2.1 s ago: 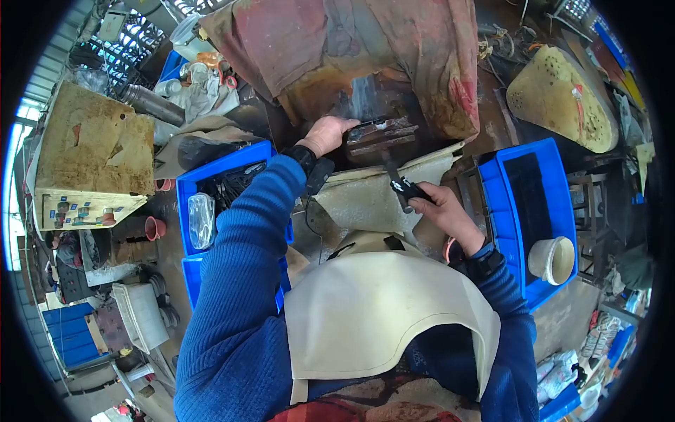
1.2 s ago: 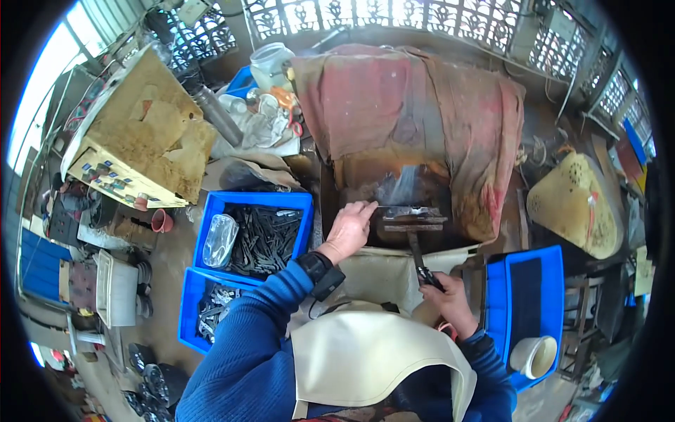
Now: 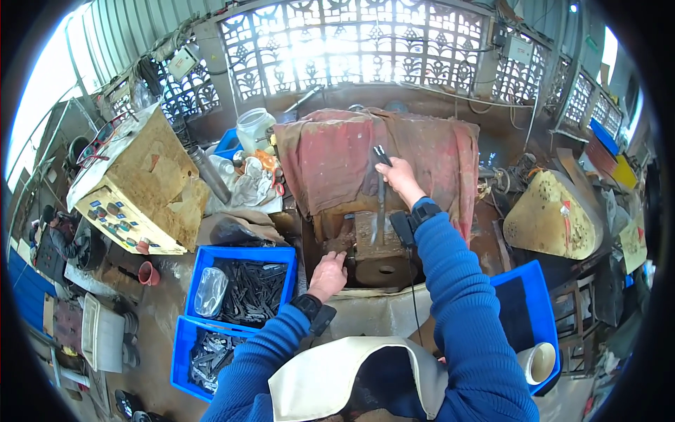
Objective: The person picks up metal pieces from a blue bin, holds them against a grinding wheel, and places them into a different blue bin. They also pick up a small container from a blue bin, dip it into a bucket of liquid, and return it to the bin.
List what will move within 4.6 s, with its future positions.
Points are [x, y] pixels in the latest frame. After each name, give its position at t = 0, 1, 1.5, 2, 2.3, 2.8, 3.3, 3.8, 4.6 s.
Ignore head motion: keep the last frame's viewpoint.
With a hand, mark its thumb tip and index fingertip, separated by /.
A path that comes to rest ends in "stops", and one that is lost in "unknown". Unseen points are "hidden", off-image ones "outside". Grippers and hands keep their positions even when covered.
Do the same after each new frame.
bunch of dark metal pieces: [383, 157] [387, 260] [384, 271] [385, 271] [385, 272] [389, 261] [390, 257] [383, 272] [425, 240]
left hand: [345, 269]/[345, 253] [368, 258]/[372, 255] [366, 262]/[368, 263] [372, 265]/[372, 265] [372, 267]/[372, 267] [360, 266]/[363, 261] [364, 265]/[368, 259] [375, 270]/[373, 266] [258, 311]/[259, 307]
right hand: [377, 167]/[382, 171] [390, 257]/[383, 258] [390, 261]/[380, 263] [385, 267]/[379, 264] [384, 270]/[381, 266] [389, 268]/[394, 259] [392, 266]/[391, 259] [382, 264]/[379, 266] [420, 242]/[425, 239]

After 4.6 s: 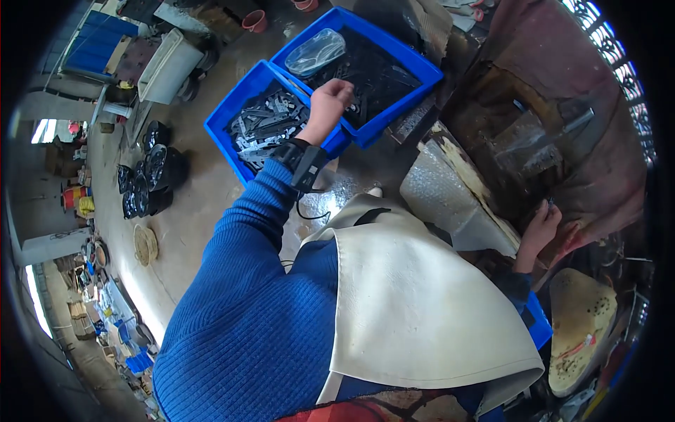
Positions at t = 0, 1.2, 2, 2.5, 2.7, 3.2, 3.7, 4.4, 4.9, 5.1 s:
bunch of dark metal pieces: [548, 207] [533, 215] [552, 217] [558, 211] [554, 207] [549, 200] stops
hinged grinding fixture with lever handle: [543, 141] [543, 141] [543, 141] [578, 152] [571, 148] [565, 142] [560, 140] [560, 146] [555, 142] [556, 140]
flat dark metal piece: hidden hidden [378, 86] [620, 113] [630, 136] [619, 135] [615, 137] [617, 138] [617, 131] [605, 117]
left hand: [353, 90]/[357, 88] [358, 107]/[351, 105] [381, 67]/[384, 72] [616, 118]/[613, 111] [625, 133]/[623, 126] [615, 132]/[612, 124] [608, 129]/[607, 121] [608, 131]/[608, 123] [609, 128]/[606, 119] [600, 115]/[596, 107]
right hand: [545, 202]/[549, 206] [533, 211]/[535, 219] [550, 212]/[552, 218] [557, 210]/[558, 216] [549, 209]/[552, 214] [546, 201]/[548, 207] [544, 201]/[547, 207] stops

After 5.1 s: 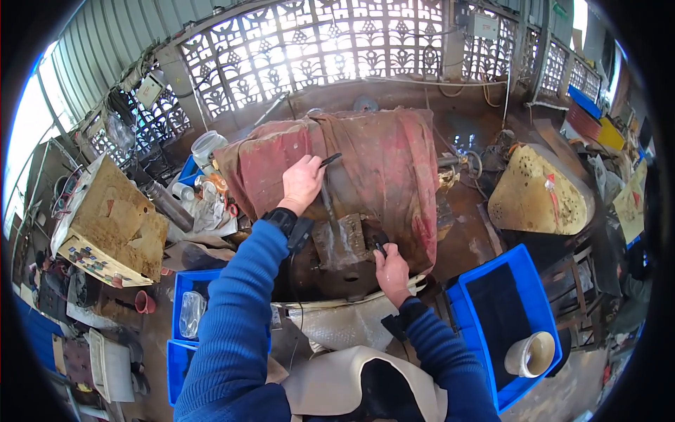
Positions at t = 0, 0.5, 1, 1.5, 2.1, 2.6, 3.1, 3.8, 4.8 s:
bunch of dark metal pieces: [380, 246] [382, 243] [411, 230] [424, 227] [413, 226] [404, 223] [401, 238] [370, 250] [362, 273]
hinged grinding fixture with lever handle: [333, 219] [337, 219] [338, 223] [352, 280] stops
flat dark metal piece: [329, 160] [327, 165] [325, 178] [365, 323] [318, 274] [315, 253] [307, 261] [336, 249] hidden
left hand: [325, 167]/[318, 168] [327, 174]/[322, 169] [328, 186]/[322, 181] [361, 328]/[363, 319] [313, 287]/[317, 271] [307, 269]/[312, 264] [306, 272]/[304, 274] [332, 267]/[335, 269] [324, 278]/[327, 266]
right hand: [378, 253]/[387, 249] [380, 249]/[389, 245] [408, 233]/[416, 232] [418, 234]/[426, 232] [410, 236]/[415, 235] [398, 233]/[401, 230] [396, 247]/[400, 248] [366, 255]/[364, 248] [362, 273]/[359, 265]

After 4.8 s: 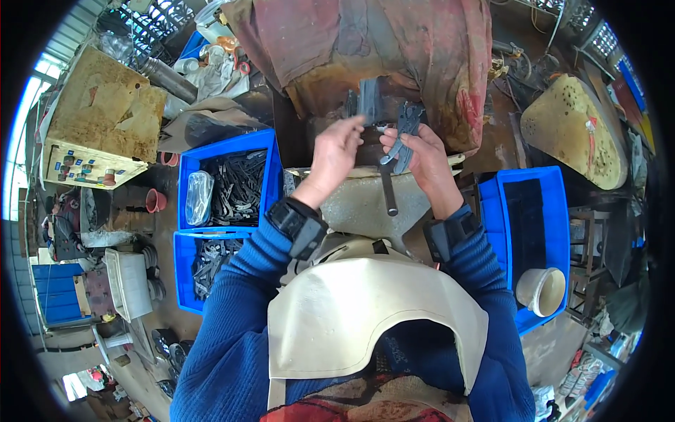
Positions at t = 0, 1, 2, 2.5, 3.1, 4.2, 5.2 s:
bunch of dark metal pieces: [405, 135] [437, 112] [443, 112] [442, 106] [419, 113] [412, 145] [408, 152]
hinged grinding fixture with lever handle: [383, 158] [383, 158] [378, 103] [373, 82] stops
left hand: [358, 134]/[363, 120] [352, 128]/[371, 121] [390, 115]/[389, 97] [380, 34]/[368, 20] [408, 97]/[410, 98] [391, 121]/[394, 119] [388, 129]/[391, 131]
right hand: [406, 135]/[401, 126] [431, 118]/[432, 112] [439, 117]/[440, 112] [434, 116]/[438, 111] [416, 115]/[414, 110] [412, 142]/[406, 133] [412, 151]/[404, 141]

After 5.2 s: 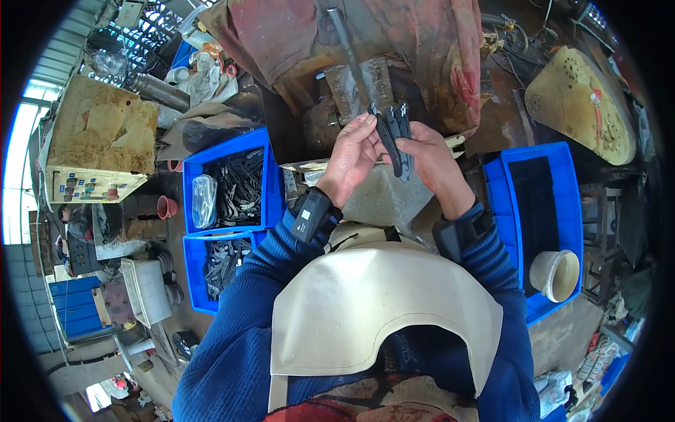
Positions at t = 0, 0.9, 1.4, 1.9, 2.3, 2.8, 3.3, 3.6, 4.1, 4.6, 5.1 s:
bunch of dark metal pieces: [395, 140] [393, 141] [394, 141] [392, 145] [377, 125] [358, 150] [409, 99] [416, 95] [412, 97] [388, 13] [323, 3]
flat dark metal piece: hidden hidden hidden hidden hidden hidden hidden hidden hidden [230, 181] [309, 111]
left hand: [372, 118]/[375, 120] [371, 122]/[376, 120] [373, 123]/[384, 116] [384, 131]/[393, 125] [366, 118]/[376, 108] [325, 140]/[339, 132] [235, 207]/[236, 200] [250, 192]/[251, 188] [255, 192]/[255, 189] [225, 169]/[228, 168] [304, 139]/[309, 121]
right hand: [399, 139]/[390, 129] [398, 146]/[385, 131] [394, 148]/[388, 129] [389, 151]/[380, 137] [386, 148]/[378, 142] [374, 155]/[377, 149] [407, 112]/[418, 108] [413, 106]/[424, 104] [410, 108]/[419, 109] [381, 26]/[389, 31] [323, 14]/[340, 9]

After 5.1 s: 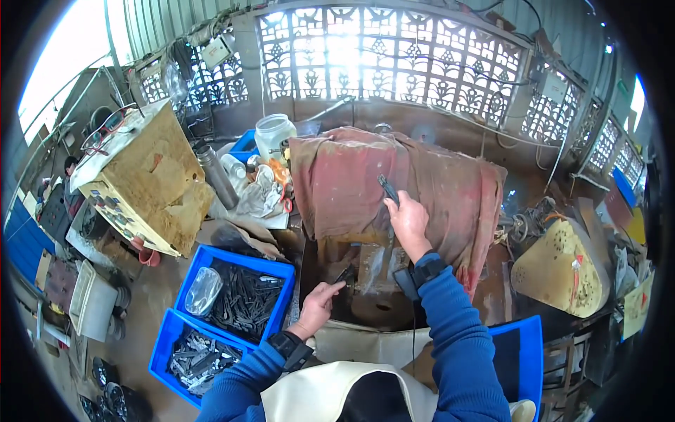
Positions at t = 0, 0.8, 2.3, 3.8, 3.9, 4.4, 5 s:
bunch of dark metal pieces: [389, 190] [387, 185] [390, 182] [386, 184] [386, 184] [385, 184] [394, 251]
hinged grinding fixture with lever handle: [388, 245] [388, 242] [388, 244] [387, 246] [386, 245] [384, 247] [382, 289]
right hand: [386, 201]/[399, 201] [386, 196]/[398, 198] [388, 195]/[399, 196] [384, 197]/[396, 198] [384, 197]/[396, 198] [383, 199]/[395, 199] [388, 264]/[400, 260]

